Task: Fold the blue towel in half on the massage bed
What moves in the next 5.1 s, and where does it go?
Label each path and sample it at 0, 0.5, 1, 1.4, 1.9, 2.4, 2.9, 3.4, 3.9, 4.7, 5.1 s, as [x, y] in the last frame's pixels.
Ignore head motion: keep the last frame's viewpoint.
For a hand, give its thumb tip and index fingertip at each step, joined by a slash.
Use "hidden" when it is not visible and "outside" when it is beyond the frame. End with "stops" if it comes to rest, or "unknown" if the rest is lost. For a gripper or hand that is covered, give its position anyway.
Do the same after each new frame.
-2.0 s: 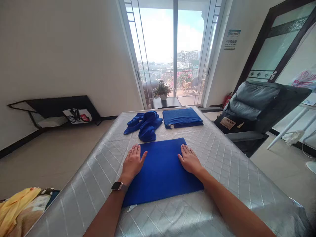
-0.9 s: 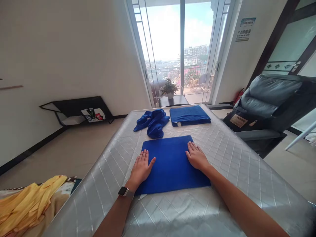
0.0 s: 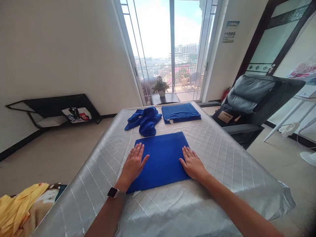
left hand: [149, 157]/[145, 146] [190, 155]/[186, 146] [147, 174]/[141, 161] [146, 176]/[141, 162] [141, 170]/[135, 160] [190, 184]/[189, 165] [146, 191]/[138, 175] [141, 191]/[136, 188] [140, 191]/[136, 190] [172, 157]/[169, 146] [144, 161]/[139, 152]

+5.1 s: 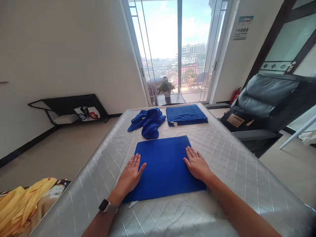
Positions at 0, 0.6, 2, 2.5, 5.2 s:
left hand: [145, 166]/[140, 155] [141, 165]/[135, 156] [181, 146]/[176, 139] [149, 148]/[144, 142] [207, 201]/[201, 189]
right hand: [184, 158]/[186, 149] [183, 152]/[185, 145] [182, 144]/[184, 137] [181, 144]/[184, 137] [180, 150]/[182, 141]

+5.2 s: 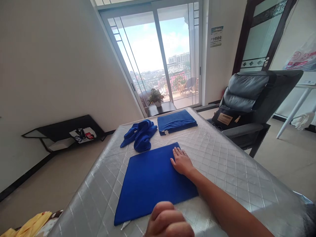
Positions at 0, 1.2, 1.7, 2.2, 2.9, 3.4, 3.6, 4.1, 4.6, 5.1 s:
left hand: [186, 209]/[182, 196] [141, 161]/[135, 156] [141, 161]/[136, 155] [141, 159]/[133, 156] [162, 154]/[159, 148] [143, 160]/[137, 155] [143, 159]/[136, 155] [144, 160]/[136, 155] [147, 159]/[140, 152] [171, 159]/[166, 151]
right hand: [171, 158]/[173, 149] [171, 158]/[174, 149] [170, 151]/[173, 143] stops

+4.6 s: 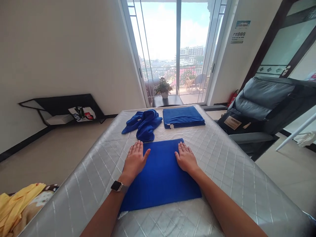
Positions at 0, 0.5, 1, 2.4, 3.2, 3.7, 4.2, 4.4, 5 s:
left hand: [151, 151]/[143, 143] [176, 155]/[170, 146] [141, 162]/[135, 153] [175, 171]/[173, 157] [135, 182]/[130, 168] unknown
right hand: [176, 152]/[179, 144] [177, 153]/[179, 144] [177, 152]/[179, 144] [179, 168]/[181, 156] [178, 168]/[182, 156] [178, 190]/[184, 171] stops

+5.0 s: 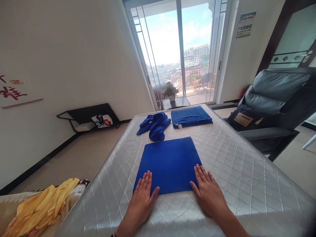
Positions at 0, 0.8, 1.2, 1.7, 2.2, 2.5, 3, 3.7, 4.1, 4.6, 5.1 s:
left hand: [157, 190]/[151, 173] [148, 191]/[141, 176] [150, 189]/[143, 174] [202, 163]/[198, 149] [172, 168]/[169, 155] [148, 165]/[145, 157] [140, 160]/[139, 152] [187, 156]/[189, 146] [184, 152]/[183, 144] [149, 156]/[147, 148] [150, 157]/[147, 150]
right hand: [190, 181]/[194, 167] [187, 170]/[190, 159] [185, 157]/[189, 149] [189, 162]/[188, 150] [188, 157]/[189, 149] [188, 158]/[189, 149] [184, 148]/[187, 141] [186, 151]/[187, 143] [186, 150]/[187, 142] [185, 149]/[188, 142] [183, 144]/[186, 138]

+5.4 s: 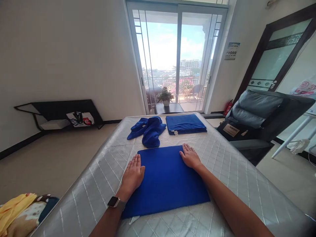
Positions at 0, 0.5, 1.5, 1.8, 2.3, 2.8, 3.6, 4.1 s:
left hand: [142, 166]/[139, 156] [186, 157]/[185, 148] [145, 159]/[141, 151] [146, 158]/[142, 151] [144, 158]/[141, 150] [182, 158]/[182, 149] [141, 161]/[138, 154] [142, 161]/[139, 154]

